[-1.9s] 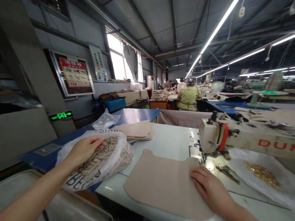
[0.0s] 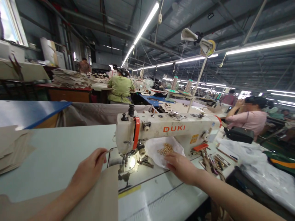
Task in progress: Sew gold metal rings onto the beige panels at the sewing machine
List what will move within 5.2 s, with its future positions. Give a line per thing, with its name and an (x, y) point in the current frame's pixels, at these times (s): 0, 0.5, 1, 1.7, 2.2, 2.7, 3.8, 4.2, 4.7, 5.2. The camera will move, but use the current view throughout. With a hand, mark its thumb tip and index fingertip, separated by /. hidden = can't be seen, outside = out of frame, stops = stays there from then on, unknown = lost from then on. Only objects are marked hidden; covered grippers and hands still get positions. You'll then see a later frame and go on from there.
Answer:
small beige fabric strip: (107, 152) (111, 149) (110, 149) (108, 151) (106, 179) (110, 178) (107, 185) (108, 191) (110, 184) (103, 182)
gold metal ring: hidden hidden hidden (147, 165) (118, 184) (116, 178) (113, 183) (114, 186) (106, 185) (107, 181)
left hand: (106, 154)/(108, 155) (107, 152)/(109, 153) (107, 153)/(109, 155) (104, 156)/(107, 159) (107, 180)/(106, 185) (105, 181)/(109, 185) (107, 186)/(103, 186) (105, 192)/(104, 191) (109, 185)/(105, 186) (107, 180)/(107, 179)
right hand: (169, 165)/(164, 164) (166, 155)/(161, 157) (161, 152)/(160, 156) (150, 169)/(150, 163) (116, 190)/(120, 186) (118, 184)/(117, 184) (113, 183)/(118, 179) (113, 188)/(117, 182) (113, 184)/(116, 182) (108, 180)/(112, 179)

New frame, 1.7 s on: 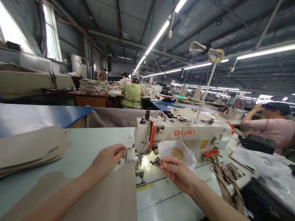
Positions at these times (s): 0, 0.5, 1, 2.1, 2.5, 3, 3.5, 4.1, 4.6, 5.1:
small beige fabric strip: (128, 149) (126, 173) (129, 172) (128, 176) (129, 182) (130, 176) (125, 174) (126, 176) (128, 174) (130, 171)
gold metal ring: (160, 163) (136, 177) (134, 173) (133, 176) (133, 178) (127, 177) (128, 174) (127, 175) (129, 174) (132, 172)
left hand: (125, 153)/(126, 156) (127, 173)/(126, 177) (126, 174)/(129, 178) (129, 177)/(125, 178) (127, 182)/(125, 182) (130, 176)/(126, 178) (128, 173)/(127, 173) (125, 179)/(125, 178) (126, 177)/(123, 176) (130, 174)/(125, 173)
right hand: (163, 166)/(163, 162) (135, 182)/(137, 179) (135, 178)/(134, 178) (133, 175)/(136, 173) (133, 179)/(136, 175) (133, 176)/(134, 176) (129, 172)/(131, 172) (126, 183)/(130, 175) (134, 175)/(131, 179) (134, 173)/(134, 176)

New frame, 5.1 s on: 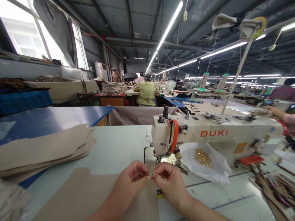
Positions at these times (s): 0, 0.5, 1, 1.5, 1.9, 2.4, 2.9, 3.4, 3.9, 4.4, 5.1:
small beige fabric strip: (150, 174) (150, 175) (150, 175) (164, 175) (151, 178) (155, 174) (159, 177) (157, 178) (158, 176) stops
gold metal ring: (153, 174) (153, 174) (153, 174) (167, 174) (156, 177) (158, 174) (164, 177) hidden hidden hidden hidden
left hand: (151, 177)/(145, 175) (150, 177)/(144, 177) (150, 177)/(145, 178) (144, 182)/(146, 178) (144, 185)/(147, 179) (151, 178)/(154, 185) (150, 178)/(154, 185) (154, 176)/(154, 185) (155, 175)/(155, 182) stops
right hand: (154, 176)/(155, 179) (153, 177)/(153, 178) (156, 176)/(154, 182) (168, 177)/(168, 179) (155, 179)/(157, 180) (154, 176)/(156, 179) (168, 201)/(164, 202) (157, 196)/(159, 197) (158, 196)/(160, 200) (157, 196)/(159, 201) (156, 193)/(155, 195)

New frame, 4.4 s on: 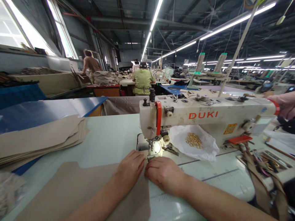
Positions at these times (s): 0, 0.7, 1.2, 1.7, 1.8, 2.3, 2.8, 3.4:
beige fabric panel: (91, 193) (91, 193) (91, 193) (91, 193) (91, 193) (104, 181) (106, 177) (106, 178)
small beige fabric strip: (147, 158) (146, 158) (146, 159) (147, 158) (146, 158) (152, 150) (152, 147) (152, 147)
left hand: (145, 158)/(146, 164) (144, 158)/(146, 164) (144, 159)/(146, 164) (143, 161)/(147, 163) (143, 161)/(147, 164) (150, 152)/(154, 155) (150, 150)/(153, 152) (150, 150)/(154, 151)
right hand: (146, 176)/(148, 179) (145, 173)/(145, 175) (146, 173)/(144, 174) (145, 172)/(146, 172) (145, 172)/(147, 172) (153, 162)/(153, 161) (154, 159)/(153, 158) (153, 159)/(152, 157)

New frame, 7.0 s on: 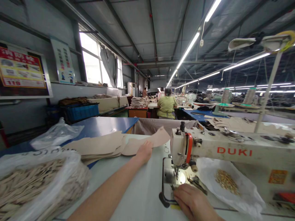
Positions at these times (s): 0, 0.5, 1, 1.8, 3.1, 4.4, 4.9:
beige fabric panel: (96, 144) (96, 144) (94, 141) (129, 205) (124, 204) (124, 204) (127, 199)
small beige fabric strip: hidden hidden hidden hidden hidden (169, 188) (155, 164)
left hand: (152, 146)/(152, 144) (139, 153)/(139, 141) (105, 139)/(105, 141) outside (22, 179)/(27, 183) (170, 187)/(168, 191) (154, 166)/(153, 167)
right hand: (177, 196)/(172, 198) (176, 197)/(172, 200) (176, 197)/(172, 201) (169, 207)/(170, 219) (158, 212)/(154, 206) (169, 185)/(169, 189) unknown

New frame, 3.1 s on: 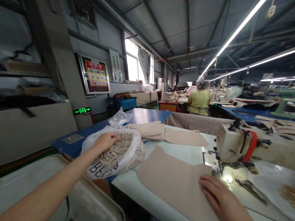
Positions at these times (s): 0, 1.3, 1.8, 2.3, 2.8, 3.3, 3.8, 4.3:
beige fabric panel: (173, 181) (173, 181) (176, 174) (179, 168) stops
small beige fabric strip: hidden (216, 175) (197, 152) (198, 155) (198, 150) (201, 153) (206, 162) (213, 169)
gold metal ring: hidden hidden hidden hidden hidden hidden (244, 174) (219, 174)
left hand: (117, 138)/(118, 141) (218, 175)/(215, 177) (196, 153)/(194, 154) (197, 155)/(195, 156) (196, 152)/(195, 152) (199, 154)/(199, 154) (205, 162)/(205, 166) (210, 169)/(211, 173)
right hand: (204, 190)/(198, 184) (217, 172)/(215, 176) unknown

